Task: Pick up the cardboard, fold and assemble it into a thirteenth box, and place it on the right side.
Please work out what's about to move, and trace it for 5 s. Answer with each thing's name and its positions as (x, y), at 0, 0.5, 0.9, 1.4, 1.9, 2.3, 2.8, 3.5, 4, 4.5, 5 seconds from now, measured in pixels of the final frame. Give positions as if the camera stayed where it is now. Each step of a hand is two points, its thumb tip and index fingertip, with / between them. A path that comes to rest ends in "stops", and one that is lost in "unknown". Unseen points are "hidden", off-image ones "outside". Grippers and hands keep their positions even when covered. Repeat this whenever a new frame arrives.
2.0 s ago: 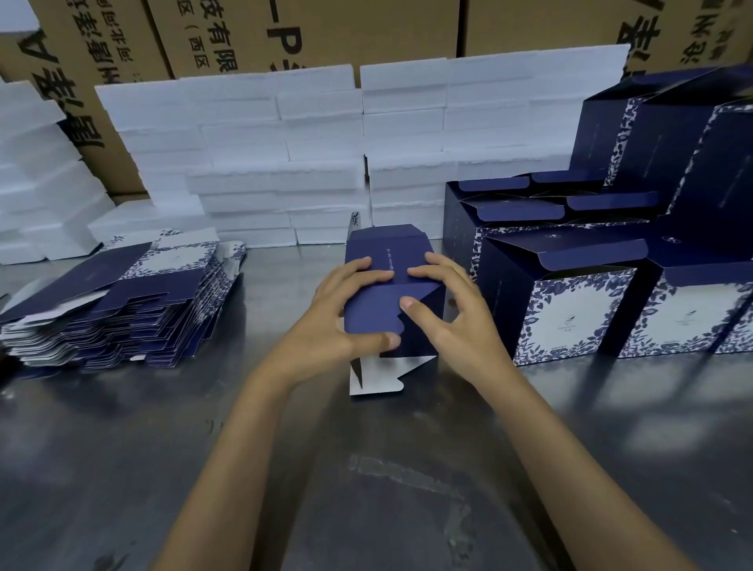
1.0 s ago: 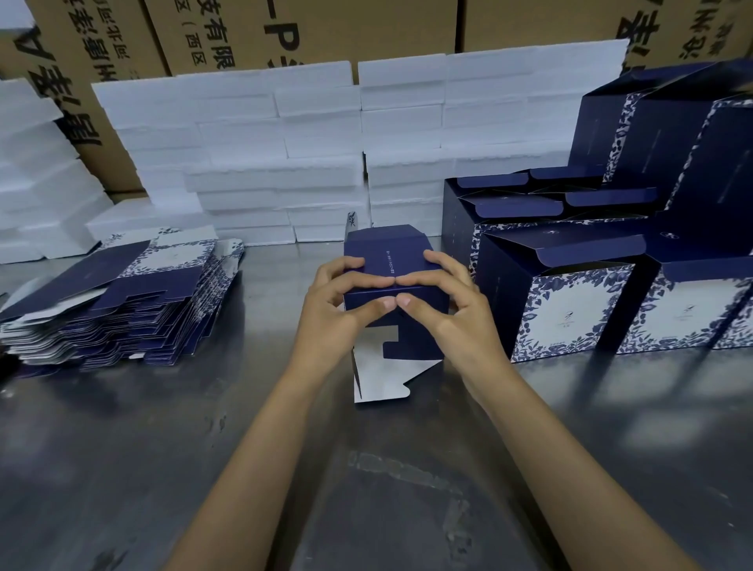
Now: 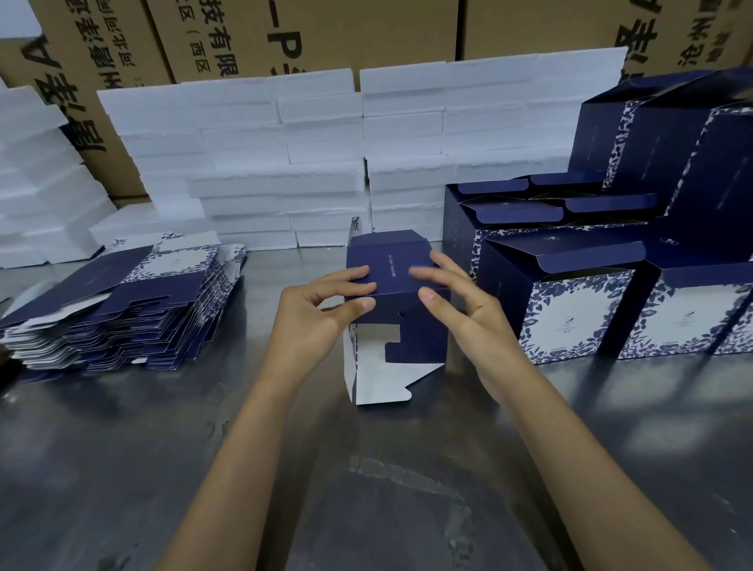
navy floral cardboard box: (395, 307) (383, 267) (390, 297) (390, 300) (399, 309) (400, 310) (401, 309) (408, 302) (398, 298) (415, 299) (415, 300)
left hand: (369, 301)/(373, 286) (352, 307)/(337, 284) (388, 362)/(388, 392) (381, 301)/(383, 272) (395, 304)/(393, 281) (393, 304)/(390, 285) (385, 301)/(388, 285) (430, 376)/(412, 312) (402, 329)/(375, 271) (389, 333)/(375, 267) (396, 331)/(374, 271)
right hand: (416, 291)/(410, 269) (422, 278)/(433, 247) (411, 296)/(417, 258) (400, 353)/(418, 256) (396, 313)/(395, 291) (400, 305)/(400, 288) (416, 303)/(409, 284) (431, 292)/(427, 280) (408, 353)/(416, 279) (425, 308)/(440, 278) (432, 304)/(450, 280)

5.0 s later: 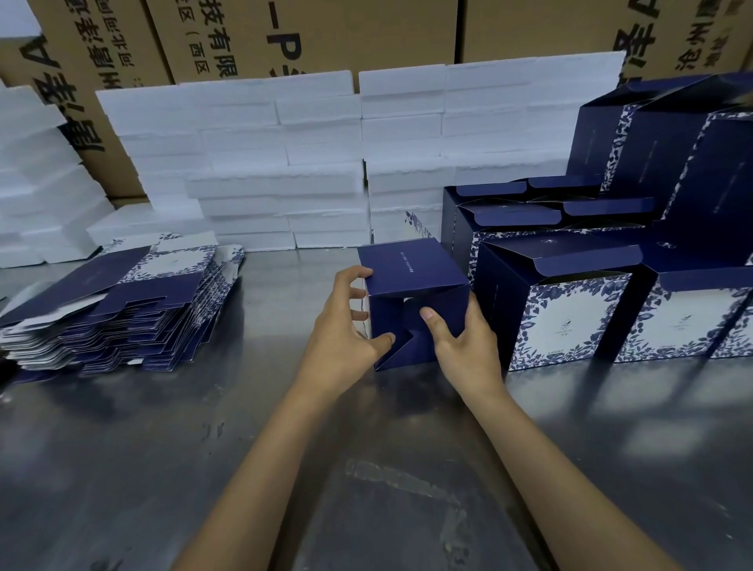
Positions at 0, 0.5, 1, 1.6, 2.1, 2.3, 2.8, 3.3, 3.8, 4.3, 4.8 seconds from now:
navy floral cardboard box: (412, 303) (412, 303) (412, 302) (397, 303) (387, 298) (405, 328) (400, 334) (409, 331) (400, 332) (410, 340) (408, 343)
left hand: (393, 333)/(371, 272) (395, 334)/(370, 271) (394, 336)/(371, 270) (344, 280)/(342, 272) (323, 250)/(330, 245) (353, 264)/(365, 259) (358, 293)/(342, 317) (370, 271)/(350, 293) (354, 262)/(344, 282) (369, 280)/(378, 265) (364, 282)/(375, 264)
right hand: (428, 306)/(447, 282) (429, 306)/(446, 284) (429, 306)/(447, 284) (442, 278)/(425, 280) (458, 308)/(443, 274) (449, 262)/(439, 262) (415, 308)/(438, 245) (427, 312)/(448, 244) (421, 311)/(440, 242) (449, 278)/(448, 270) (445, 302)/(491, 309)

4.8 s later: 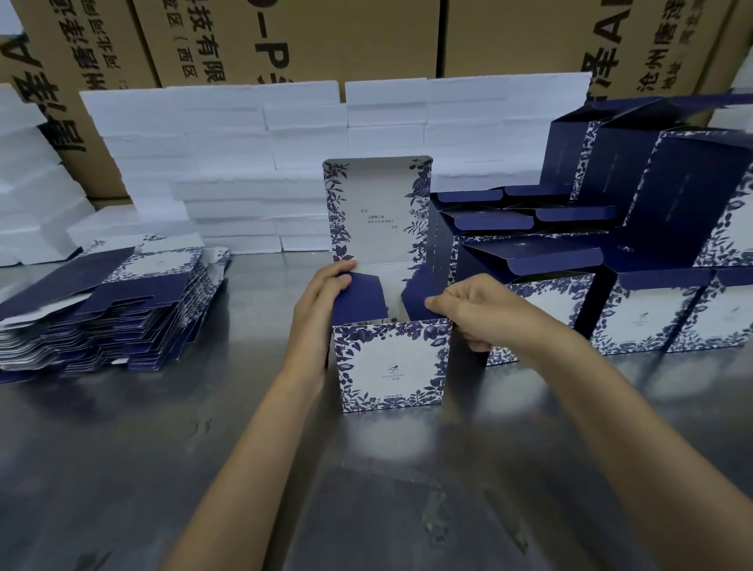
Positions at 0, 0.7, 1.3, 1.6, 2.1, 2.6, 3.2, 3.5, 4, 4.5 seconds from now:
navy floral cardboard box: (391, 339) (395, 344) (390, 348) (393, 350) (387, 351) (381, 352) (395, 363) (390, 359) (398, 360) (400, 363)
left hand: (349, 281)/(359, 264) (347, 283)/(359, 268) (348, 285)/(363, 271) (349, 286)/(361, 270) (346, 281)/(334, 250) (329, 279)/(336, 272) (360, 273)/(368, 279) (367, 265)/(371, 274) (369, 267)/(373, 280) (353, 269)/(353, 289)
right hand: (426, 300)/(468, 305) (424, 286)/(465, 295) (420, 274)/(458, 291) (418, 269)/(455, 289) (422, 257)/(427, 255) (434, 252)/(416, 265) (372, 276)/(370, 286) (386, 269)/(387, 279) (402, 271)/(403, 282) (415, 267)/(420, 282)

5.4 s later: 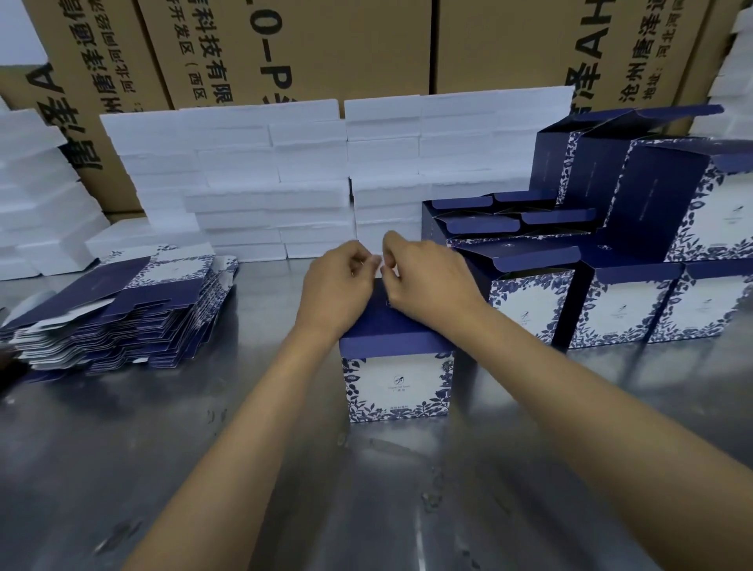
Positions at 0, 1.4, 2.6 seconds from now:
navy floral cardboard box: (398, 356) (395, 359) (527, 155)
left hand: (372, 253)/(369, 267) (366, 354)/(372, 323) (505, 135)/(513, 122)
right hand: (389, 262)/(393, 257) (430, 343)/(410, 314) (551, 139)/(542, 130)

